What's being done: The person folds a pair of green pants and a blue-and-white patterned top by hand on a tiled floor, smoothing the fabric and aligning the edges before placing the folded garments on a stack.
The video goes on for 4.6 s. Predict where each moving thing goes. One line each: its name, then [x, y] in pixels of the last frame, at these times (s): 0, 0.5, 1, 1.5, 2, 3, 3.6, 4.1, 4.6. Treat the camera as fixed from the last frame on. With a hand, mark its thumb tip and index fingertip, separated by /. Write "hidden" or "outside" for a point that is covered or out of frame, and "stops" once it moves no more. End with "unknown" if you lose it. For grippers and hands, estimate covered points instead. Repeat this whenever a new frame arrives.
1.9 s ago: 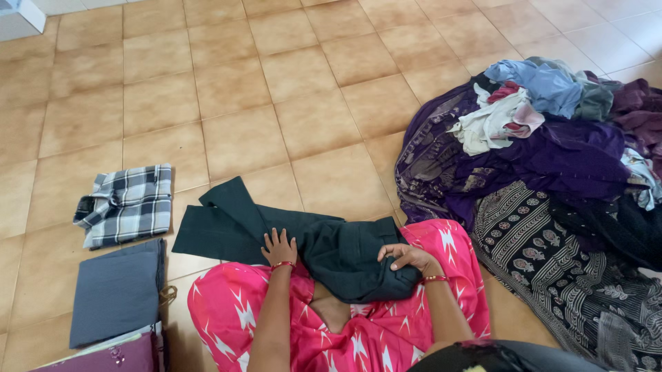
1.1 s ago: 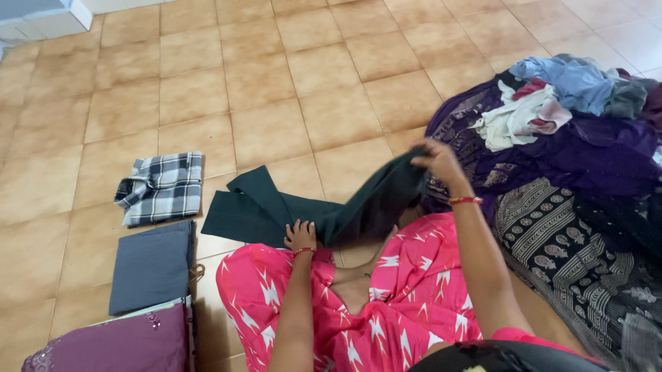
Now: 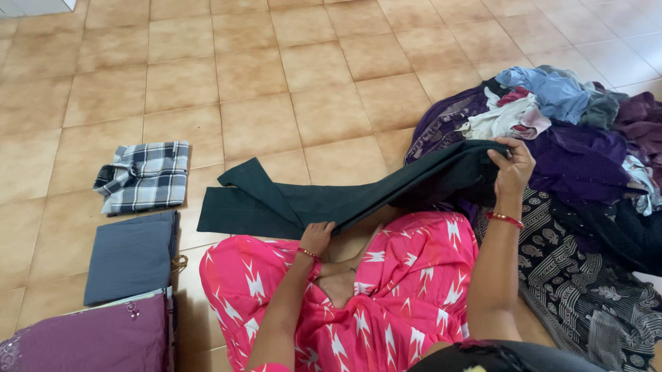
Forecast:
dark green pants: [357, 202] [360, 204] [373, 198] [350, 162] [350, 192] [347, 193] [351, 184] [351, 181] [346, 182]
left hand: [330, 229]/[335, 222] [327, 232]/[326, 224] [300, 211]/[300, 208] [248, 154]/[249, 151] [302, 220]/[309, 218] [276, 230]/[278, 221] [234, 217]/[219, 216] [235, 213]/[236, 216] [219, 212]/[216, 208]
right hand: [487, 153]/[499, 140] [500, 149]/[514, 136] [506, 148]/[520, 136] [462, 119]/[472, 107] [482, 191]/[483, 184] [306, 218]/[309, 217] [357, 194]/[362, 188] [275, 179]/[278, 168] [260, 174]/[269, 164]

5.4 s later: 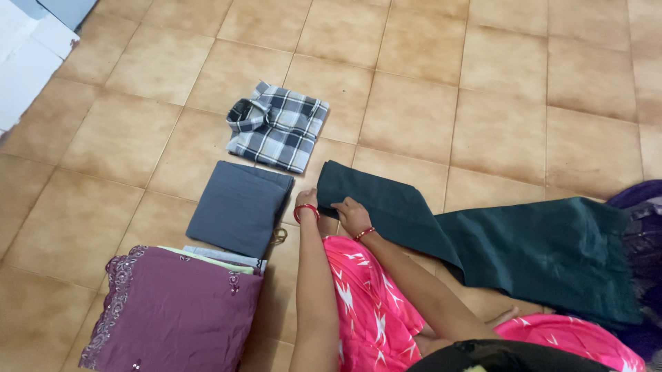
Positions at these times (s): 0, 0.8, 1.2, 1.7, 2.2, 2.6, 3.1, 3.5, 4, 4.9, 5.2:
dark green pants: [481, 243] [476, 248] [450, 243] [450, 242] [455, 240] [453, 241] [443, 244] [447, 237] [489, 241] [492, 245] [480, 237]
left hand: [315, 185]/[315, 192] [327, 201]/[310, 201] [281, 193]/[274, 199] [275, 205]/[269, 211] [278, 200]/[271, 204] [274, 200]/[269, 203] [254, 181]/[248, 182] [295, 157]/[289, 156] [460, 232]/[448, 203] [394, 224]/[382, 223] [374, 209]/[365, 208]
right hand: [339, 210]/[334, 207] [362, 218]/[362, 215] [457, 214]/[457, 208] [445, 208]/[450, 205] [366, 230]/[378, 204] [447, 235]/[467, 215] [432, 247]/[455, 230] [401, 225]/[411, 207] [487, 206]/[469, 215] [507, 251]/[518, 247] [480, 240]/[499, 237]

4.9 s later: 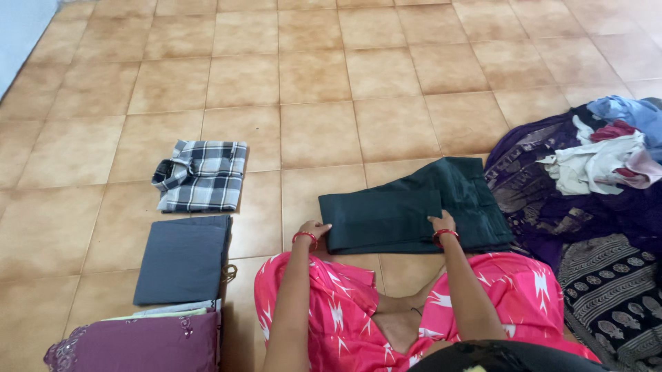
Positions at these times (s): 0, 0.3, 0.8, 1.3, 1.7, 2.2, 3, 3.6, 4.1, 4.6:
dark green pants: [414, 212] [404, 209] [372, 213] stops
left hand: [332, 224]/[323, 229] [311, 218]/[304, 221] [309, 220]/[294, 204] [291, 236]/[288, 228] [289, 240]/[285, 238] [289, 242]/[283, 239] [299, 228]/[292, 216] [303, 227]/[297, 209] [303, 230]/[294, 212] [342, 226]/[326, 207]
right hand: [426, 212]/[434, 206] [406, 213]/[421, 205] [377, 209]/[390, 194] [395, 214]/[406, 212] [398, 226]/[407, 215] [402, 224]/[415, 214] [392, 215]/[390, 209] [411, 227]/[417, 207] [413, 226]/[417, 203] [389, 197]/[399, 181]

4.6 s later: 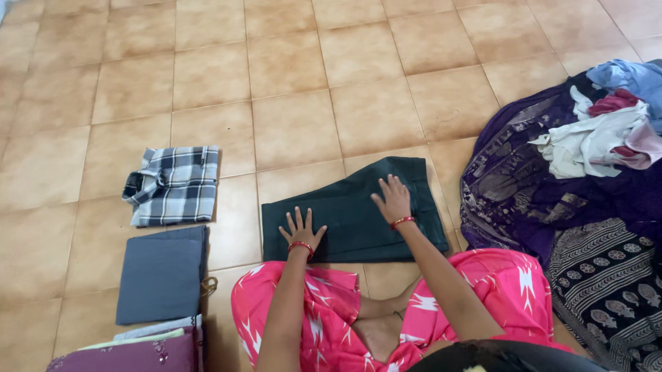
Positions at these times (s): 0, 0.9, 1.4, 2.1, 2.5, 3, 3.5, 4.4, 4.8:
left hand: [326, 228]/[309, 208] [387, 171]/[378, 160] [384, 186]/[377, 173] [389, 182]/[377, 174] [387, 172]/[374, 174] [375, 166]/[364, 168] [281, 230]/[268, 227] [278, 227]/[271, 234] [284, 235]/[274, 239]
right hand: [372, 196]/[382, 177] [396, 189]/[412, 175] [415, 176]/[436, 168] [414, 183]/[420, 163] [423, 178]/[425, 161] [371, 200]/[386, 181] [377, 190]/[390, 170] [381, 182]/[400, 160] [392, 210]/[413, 190]

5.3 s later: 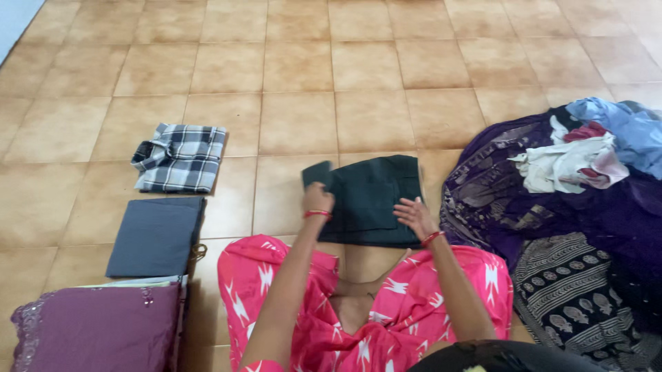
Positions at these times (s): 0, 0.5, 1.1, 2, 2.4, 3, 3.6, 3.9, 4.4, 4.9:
left hand: [326, 190]/[322, 184] [350, 226]/[335, 202] [339, 240]/[333, 233] [346, 239]/[334, 230] [344, 238]/[335, 232] [346, 239]/[337, 235] [343, 235]/[340, 230] [344, 234]/[338, 238] [341, 232]/[339, 232] [331, 221]/[323, 212]
right hand: [419, 193]/[398, 196] [383, 219]/[383, 203] [404, 215]/[403, 202] [406, 216]/[403, 208] [417, 218]/[415, 210] [419, 216]/[416, 207] [408, 221]/[435, 218] [404, 219]/[416, 212] [398, 219]/[416, 210] [395, 225]/[403, 218]

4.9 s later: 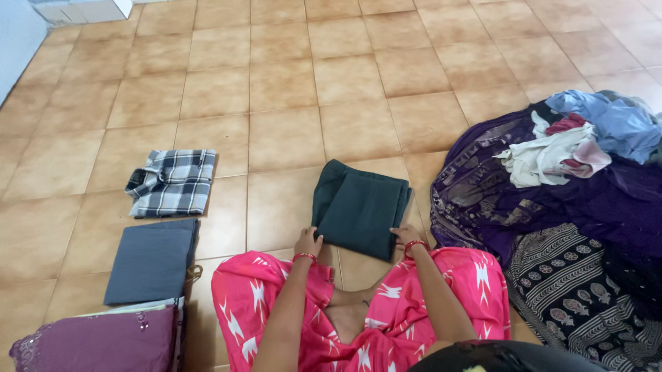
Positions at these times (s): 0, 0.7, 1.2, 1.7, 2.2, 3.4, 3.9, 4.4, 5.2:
dark green pants: [361, 210] [356, 211] [357, 211] [356, 213] [357, 212] [354, 216] [352, 218] [350, 221] [249, 235]
left hand: [324, 232]/[316, 224] [327, 243]/[317, 240] [327, 250]/[323, 250] [338, 251]/[329, 252] [337, 252]/[329, 253] [323, 235]/[312, 237] [322, 212]/[307, 222] [332, 226]/[321, 228] [225, 247]/[213, 242]
right hand: [389, 231]/[396, 224] [392, 229]/[402, 226] [392, 232]/[402, 234] [397, 237]/[404, 237] [398, 240]/[404, 244] [386, 219]/[404, 212] [379, 211]/[394, 209] [377, 216]/[389, 208] [280, 219]/[281, 210]

